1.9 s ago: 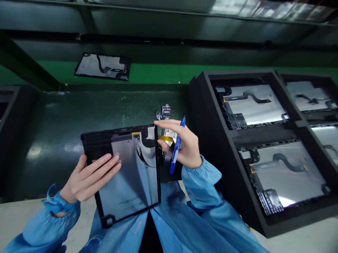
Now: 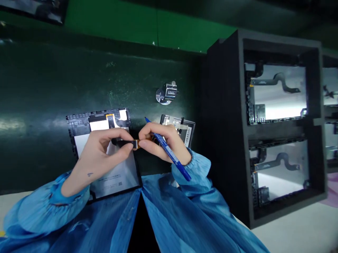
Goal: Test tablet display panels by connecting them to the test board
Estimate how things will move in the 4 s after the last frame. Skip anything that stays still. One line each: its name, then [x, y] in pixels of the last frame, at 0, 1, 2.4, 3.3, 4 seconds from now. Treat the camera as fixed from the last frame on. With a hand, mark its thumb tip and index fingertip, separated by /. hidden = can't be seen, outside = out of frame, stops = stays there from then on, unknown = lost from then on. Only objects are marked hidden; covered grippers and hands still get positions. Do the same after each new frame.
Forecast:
blue pen: [169, 150] [169, 150] [178, 138] [119, 153] [120, 151]
orange flex cable: [140, 143] [141, 140] [142, 127] [123, 171] [123, 171]
left hand: [134, 142]/[135, 147] [138, 143]/[136, 141] [106, 110]/[108, 107] [105, 113]/[111, 120] [105, 124]/[114, 118]
right hand: [135, 144]/[141, 145] [137, 139]/[143, 145] [139, 132]/[136, 129] [116, 140]/[117, 147] [121, 139]/[115, 139]

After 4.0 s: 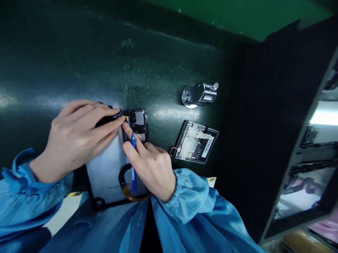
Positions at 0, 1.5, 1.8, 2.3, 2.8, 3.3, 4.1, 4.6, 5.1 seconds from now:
blue pen: [134, 162] [212, 221] [212, 200] [213, 171] [208, 162] [208, 157] [207, 155] stops
orange flex cable: [135, 197] hidden [178, 212] [194, 152] [184, 173] [172, 167] [177, 168] [180, 168] [183, 169]
left hand: [117, 130]/[127, 122] [179, 197]/[174, 194] [191, 178]/[185, 167] [186, 148]/[172, 153] [191, 144]/[180, 147] [185, 140]/[175, 144] [187, 139]/[175, 144] stops
right hand: [135, 148]/[127, 146] [180, 214]/[192, 209] [190, 179]/[202, 185] [199, 150]/[210, 158] [199, 142]/[206, 150] [203, 138]/[208, 146] [201, 138]/[207, 146] stops

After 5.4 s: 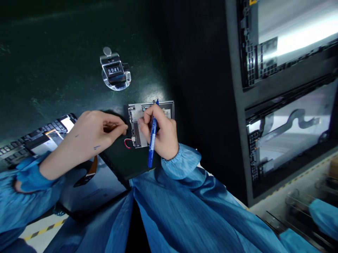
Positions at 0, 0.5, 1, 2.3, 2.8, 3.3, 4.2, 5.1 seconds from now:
tablet display panel: [73, 170] [73, 170] [73, 170] [78, 175] [80, 184] [82, 195] [92, 184] [103, 181]
blue pen: [153, 135] [151, 133] [150, 131] [143, 128] [173, 128] [166, 124] [128, 241] hidden
orange flex cable: [94, 165] [96, 167] hidden [77, 167] [77, 167] [77, 167] hidden hidden
right hand: [141, 122]/[147, 126] [137, 124]/[144, 126] [130, 125]/[139, 123] [129, 119]/[134, 121] [164, 110]/[159, 107] [157, 109]/[151, 106] [93, 242]/[88, 205] unknown

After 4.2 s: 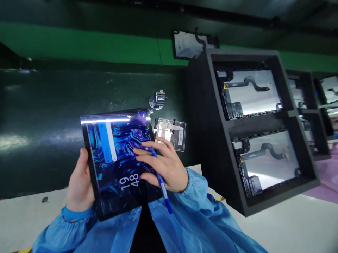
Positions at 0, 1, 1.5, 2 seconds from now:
tablet display panel: [123, 163] [132, 163] [133, 161] [133, 159]
blue pen: [161, 183] [210, 189] [234, 214] [204, 193]
clear protective film: [123, 163] [141, 183] [139, 197] [131, 180]
left hand: [85, 150]/[105, 141] [94, 150]/[109, 151] unknown
right hand: [141, 176]/[138, 159] [159, 198]/[173, 194] [190, 201]/[196, 224] [145, 216]/[170, 205]

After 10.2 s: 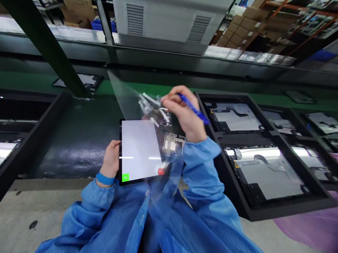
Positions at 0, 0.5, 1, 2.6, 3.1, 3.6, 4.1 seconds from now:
tablet display panel: hidden hidden [140, 149] hidden [128, 164] [126, 158] [130, 149]
blue pen: [192, 108] [164, 123] [141, 155] [170, 156] [176, 128] [174, 144] [161, 150]
orange flex cable: hidden hidden hidden [158, 139] [162, 138] [156, 144] [146, 147]
clear protective film: [148, 134] [143, 141] [140, 147] hidden hidden hidden hidden
right hand: [166, 102]/[173, 96] [154, 114]/[158, 107] [131, 159]/[130, 145] [151, 146]/[152, 141] [161, 131]/[166, 113] [156, 141]/[164, 139] [147, 143]/[154, 144]

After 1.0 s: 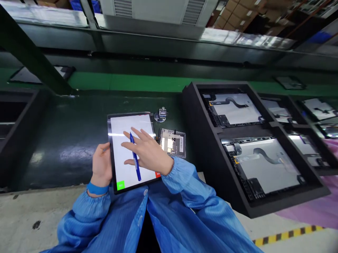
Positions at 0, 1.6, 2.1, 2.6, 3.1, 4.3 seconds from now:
tablet display panel: [135, 150] hidden [121, 169] [120, 161] [122, 153] [123, 162]
blue pen: [135, 157] [166, 157] [171, 127] [170, 144] [157, 152] [166, 126]
orange flex cable: hidden [153, 137] [158, 136] [152, 143] [141, 147] [145, 134]
right hand: [125, 162]/[122, 147] [145, 148]/[146, 142] [156, 130]/[160, 111] [151, 142]/[159, 139] [141, 145]/[149, 145] [163, 119]/[160, 109]

